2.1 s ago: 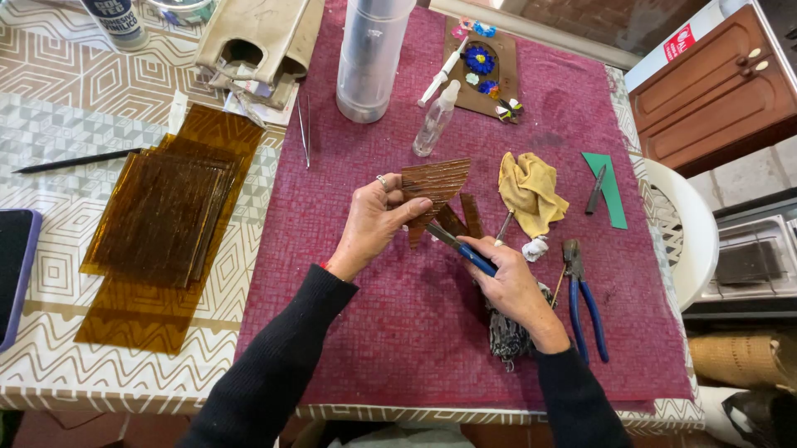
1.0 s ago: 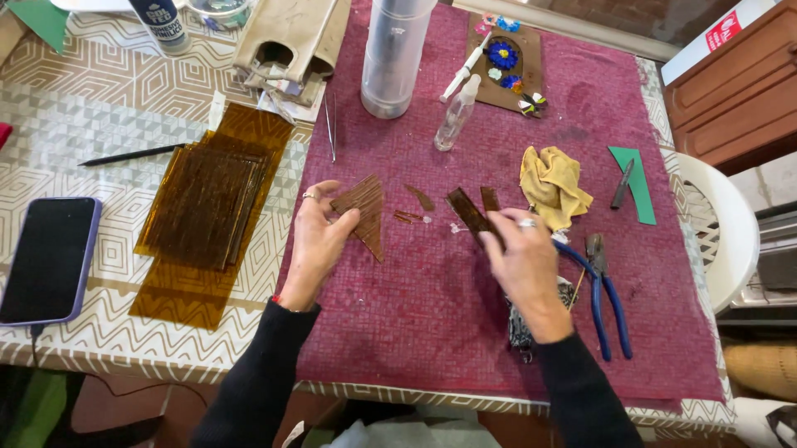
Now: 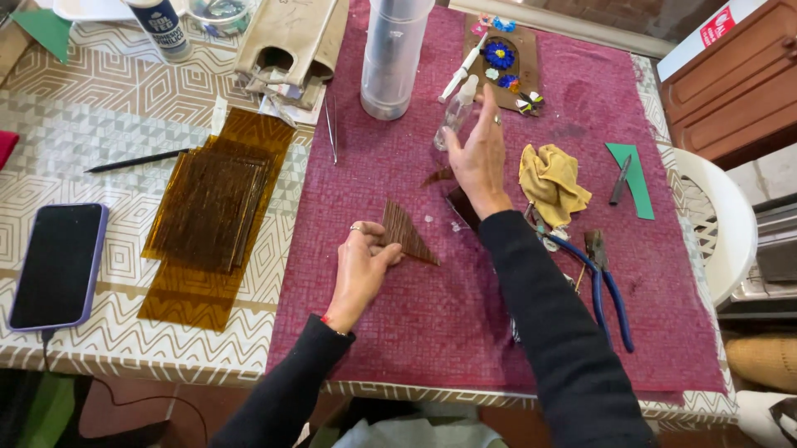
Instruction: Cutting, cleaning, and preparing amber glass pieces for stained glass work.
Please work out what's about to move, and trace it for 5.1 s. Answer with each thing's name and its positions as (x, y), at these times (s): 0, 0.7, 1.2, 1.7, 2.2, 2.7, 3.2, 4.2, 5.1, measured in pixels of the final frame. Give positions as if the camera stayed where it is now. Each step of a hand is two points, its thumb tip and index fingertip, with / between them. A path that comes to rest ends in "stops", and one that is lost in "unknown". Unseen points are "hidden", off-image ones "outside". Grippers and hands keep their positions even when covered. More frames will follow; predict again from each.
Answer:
small clear spray bottle: (456, 115) (447, 234) (412, 223) (429, 214) (449, 236) (447, 237) (446, 228) (427, 183) (410, 127)
left hand: (396, 246)/(382, 233) (309, 219)/(314, 234) (274, 229)/(290, 240) (275, 228)/(287, 238) (274, 230)/(293, 242) (274, 231)/(288, 240) (275, 232)/(295, 245) (273, 235)/(295, 249) (337, 241)/(333, 230)
right hand: (445, 130)/(488, 83) (424, 224)/(421, 170) (407, 234)/(399, 198) (416, 228)/(404, 196) (442, 255)/(428, 226) (434, 262)/(420, 228) (431, 245)/(422, 218) (422, 203)/(427, 150) (393, 143)/(446, 98)

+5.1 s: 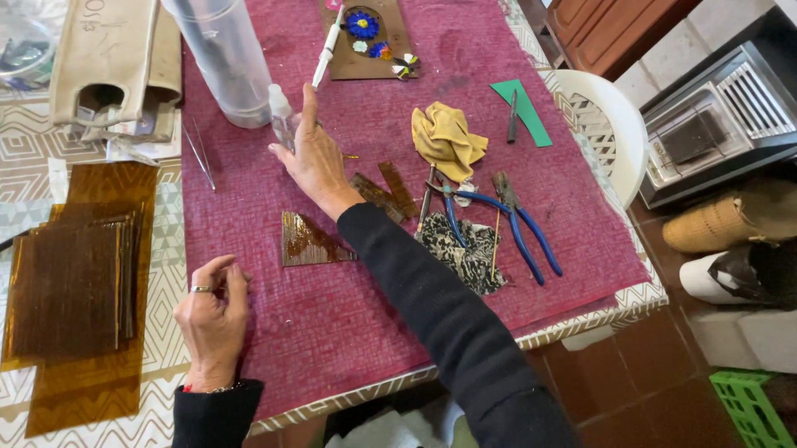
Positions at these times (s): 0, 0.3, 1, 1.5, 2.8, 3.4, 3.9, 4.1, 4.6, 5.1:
triangular amber glass piece: (309, 243) (309, 243) (309, 243) (309, 243) (309, 243) (309, 243) (309, 243) (309, 243) (324, 280) (313, 280)
yellow cloth: (448, 139) (448, 139) (449, 130) (329, 247) (306, 240) (305, 234) (311, 243) (293, 213) (304, 212) (329, 253)
left hand: (235, 265)/(227, 256) (238, 265)/(231, 255) (251, 269)/(234, 245) (259, 284)/(247, 246) (240, 283)/(228, 246) (240, 284)/(228, 247) (240, 284)/(229, 247) (240, 286)/(230, 249) (295, 309)/(269, 256) (294, 302)/(276, 258)
right hand: (273, 144)/(311, 82) (397, 184)/(396, 178) (466, 121)/(460, 113) (319, 250)/(317, 233) (292, 263)/(283, 259) (302, 251)/(287, 250) (310, 269)/(287, 269) (303, 223)/(289, 220) (314, 223)/(294, 217) (329, 271)/(305, 248)

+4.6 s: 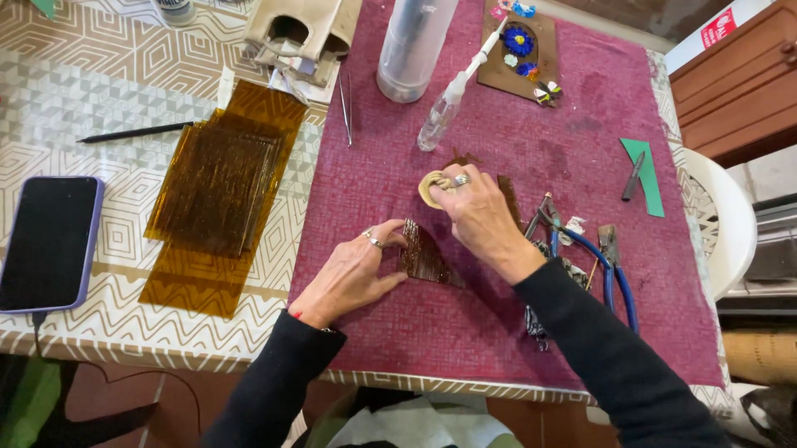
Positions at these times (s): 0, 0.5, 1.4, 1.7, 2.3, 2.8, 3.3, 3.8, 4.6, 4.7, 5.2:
triangular amber glass piece: (423, 258) (411, 253) (412, 249) (417, 255) (417, 249) (421, 253) (420, 248) (422, 245) (410, 248) stops
yellow cloth: (438, 189) (440, 235) (446, 239) (436, 229) (459, 270) (484, 281) (487, 279) (492, 278) (521, 265) (493, 263) (404, 215)
left hand: (404, 276)/(401, 220) (404, 269)/(403, 223) (404, 268)/(401, 219) (403, 271)/(401, 222) (399, 268)/(399, 221) (402, 268)/(400, 224) (403, 265)/(399, 216) (421, 258)/(400, 226) (402, 287)/(425, 263) (402, 297)/(412, 273) (380, 292)/(389, 277)
right hand: (447, 203)/(431, 191) (435, 251)/(422, 223) (436, 258)/(423, 243) (436, 245)/(426, 230) (449, 305)/(436, 289) (490, 305)/(468, 283) (498, 299)/(482, 283) (490, 304)/(471, 278) (530, 277)/(516, 247) (505, 286)/(488, 259) (407, 231)/(392, 213)

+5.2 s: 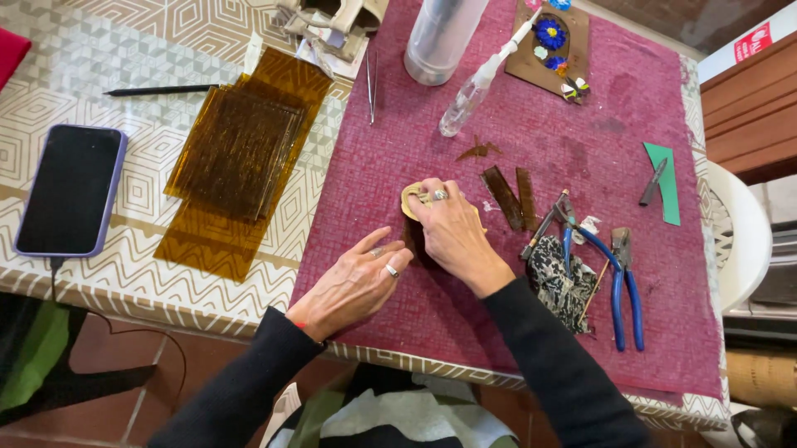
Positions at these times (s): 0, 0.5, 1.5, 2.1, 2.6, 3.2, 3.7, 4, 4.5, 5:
yellow cloth: (423, 200) (434, 226) (460, 242) (462, 240) (428, 196) (461, 293) (437, 262) (431, 244) (416, 230) (411, 225)
left hand: (393, 274)/(403, 259) (394, 270)/(397, 264) (397, 270)/(402, 251) (398, 269)/(404, 251) (398, 272)/(404, 252) (399, 267)/(400, 254) (398, 266)/(396, 258) (396, 270)/(398, 253) (392, 271)/(398, 252) (364, 238)/(354, 225)
right hand: (424, 217)/(411, 198) (448, 244)/(431, 225) (463, 263)/(438, 244) (464, 261)/(439, 248) (430, 218)/(410, 202) (453, 253)/(459, 237) (434, 231)/(429, 219) (425, 208)/(422, 201) (418, 197)/(414, 188) (413, 199)/(411, 187)

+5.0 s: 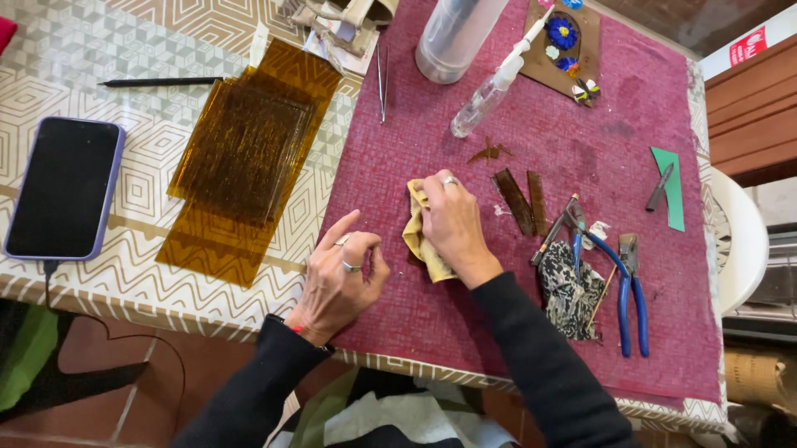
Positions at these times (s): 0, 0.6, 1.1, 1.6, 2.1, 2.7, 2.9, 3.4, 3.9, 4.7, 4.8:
yellow cloth: (423, 231) (415, 247) (481, 292) (467, 296) (469, 292) (449, 260) (448, 254) (440, 238) (469, 283) (438, 241) (450, 265)
left hand: (379, 248)/(372, 237) (372, 244)/(370, 224) (396, 270)/(412, 240) (398, 273)/(415, 245) (400, 275)/(416, 248) (400, 276)/(413, 250) (399, 278)/(413, 249) (398, 279)/(414, 251) (406, 277)/(412, 260) (405, 276)/(409, 262) (405, 278)/(406, 268)
right hand: (426, 204)/(424, 192) (420, 222)/(419, 213) (493, 293)/(480, 275) (465, 293)/(454, 277) (470, 271)/(457, 254) (445, 233)/(431, 220) (441, 226)/(432, 214) (423, 202)/(428, 192) (464, 265)/(456, 252) (438, 211)/(435, 204) (448, 232)/(443, 226)

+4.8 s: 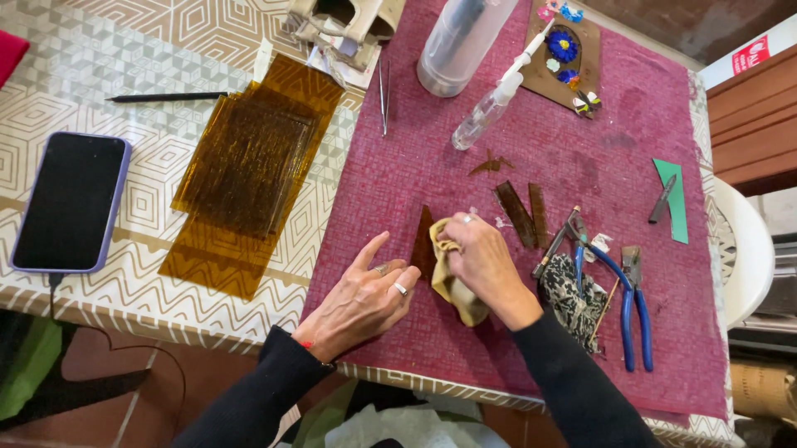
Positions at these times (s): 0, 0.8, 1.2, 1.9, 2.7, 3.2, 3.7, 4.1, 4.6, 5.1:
triangular amber glass piece: (423, 248) (423, 248) (423, 248) (423, 248) (423, 248) (423, 248) (437, 256) (441, 257) (434, 257) (448, 260)
yellow cloth: (452, 275) (453, 276) (458, 288) (430, 236) (443, 259) (566, 230) (574, 172) stops
black-and-white patterned rag: (574, 299) (574, 299) (574, 299) (574, 299) (574, 299) (574, 299) (574, 299) (611, 309) (583, 324) (505, 254)
left hand: (407, 289)/(408, 279) (410, 291)/(409, 281) (409, 293)/(409, 283) (410, 292)/(409, 281) (380, 267)/(387, 253) (407, 279)/(406, 222) (418, 269)/(433, 204) (435, 245)/(445, 190) (417, 234)/(414, 228) (459, 273)/(461, 267)
right hand: (450, 242)/(445, 236) (452, 245)/(444, 237) (456, 262)/(451, 254) (430, 230)/(424, 221) (439, 244)/(434, 233) (583, 200)/(594, 191) (552, 305)/(585, 282) (633, 305)/(628, 303) (622, 322)/(598, 284) (475, 271)/(518, 247)

